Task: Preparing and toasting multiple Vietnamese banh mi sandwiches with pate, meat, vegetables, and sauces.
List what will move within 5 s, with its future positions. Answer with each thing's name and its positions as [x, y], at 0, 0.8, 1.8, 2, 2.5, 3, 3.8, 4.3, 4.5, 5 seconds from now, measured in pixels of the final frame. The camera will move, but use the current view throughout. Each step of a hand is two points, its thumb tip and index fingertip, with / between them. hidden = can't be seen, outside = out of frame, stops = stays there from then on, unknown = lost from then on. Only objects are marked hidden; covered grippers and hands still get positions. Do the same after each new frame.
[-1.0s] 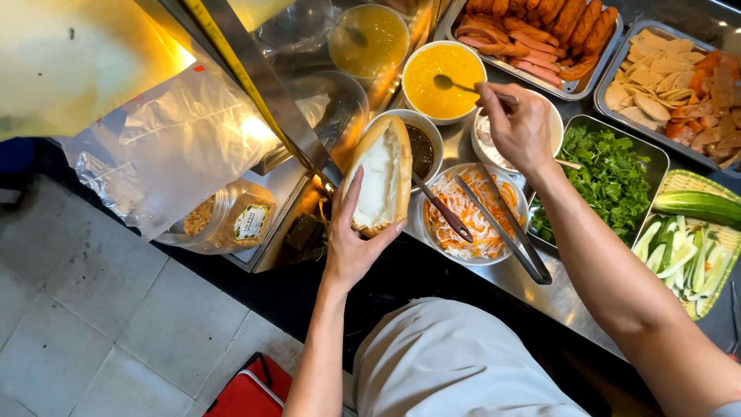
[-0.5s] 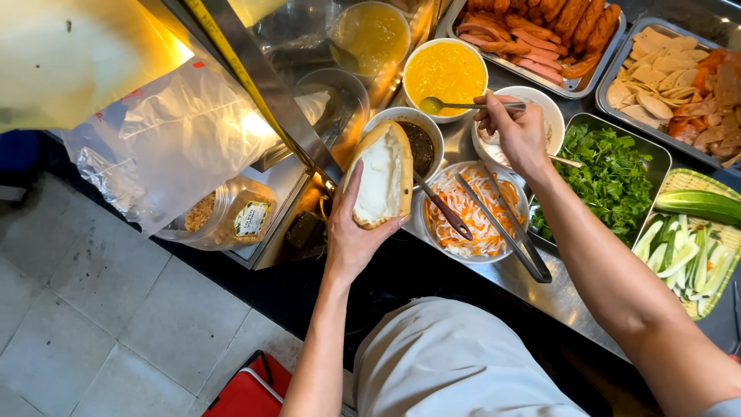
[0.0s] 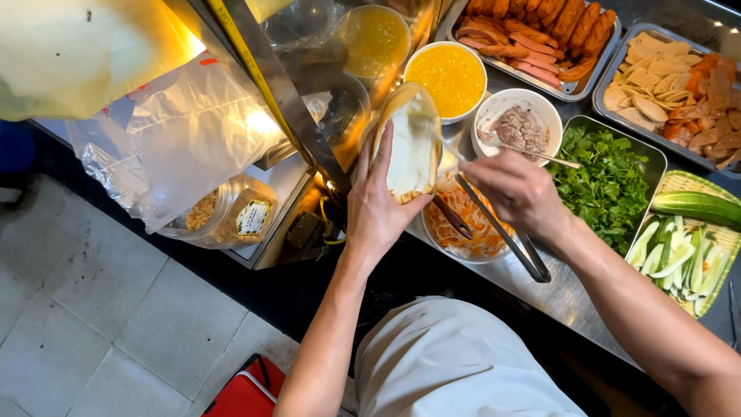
split baguette: [405, 144] [388, 138] [424, 170] [421, 175] [432, 177] stops
metal butter spoon: [449, 148] [455, 202] [463, 110] stops
metal pate spoon: [530, 152] [530, 152] [576, 141] [605, 153] [572, 185] [543, 157] [576, 173] [551, 173] [551, 152] [574, 167]
left hand: [428, 199]/[385, 120] [406, 200]/[362, 131] [441, 222]/[400, 157] [440, 225]/[397, 163] [447, 228]/[408, 164] [446, 231]/[408, 165] stops
right hand: [483, 175]/[474, 164] [490, 218]/[475, 210] [559, 141]/[559, 135] [587, 161]/[586, 157] [557, 194]/[554, 188] [528, 164]/[525, 156] [552, 177]/[551, 177] [529, 182]/[527, 178] [534, 166]/[529, 161] [549, 170]/[538, 165]

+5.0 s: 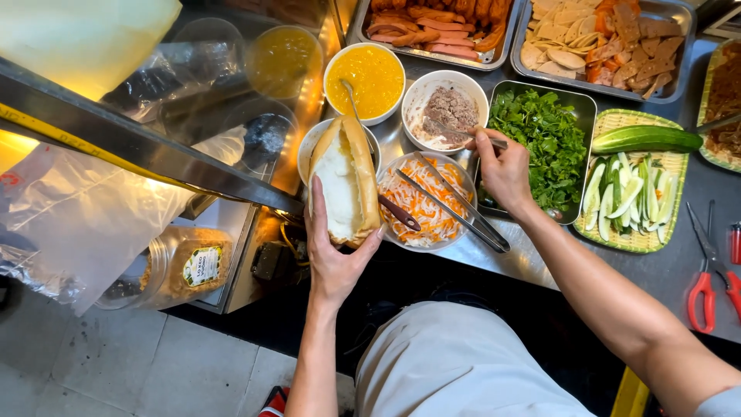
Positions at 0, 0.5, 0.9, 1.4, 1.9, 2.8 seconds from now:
split baguette: [345, 181] [352, 156] [337, 137] [340, 151] [313, 126] [336, 145]
metal pate spoon: [472, 136] [450, 129] [418, 192] [398, 143] [385, 220] [412, 165]
left hand: [379, 230]/[313, 176] [383, 199]/[317, 136] [373, 195]/[299, 121] [367, 211]/[303, 138] [344, 190]/[270, 123] [362, 217]/[304, 144]
right hand: [475, 135]/[466, 131] [480, 132]/[464, 127] [451, 203]/[438, 192] [439, 149]/[426, 144] [431, 236]/[414, 228] [433, 168]/[425, 161]

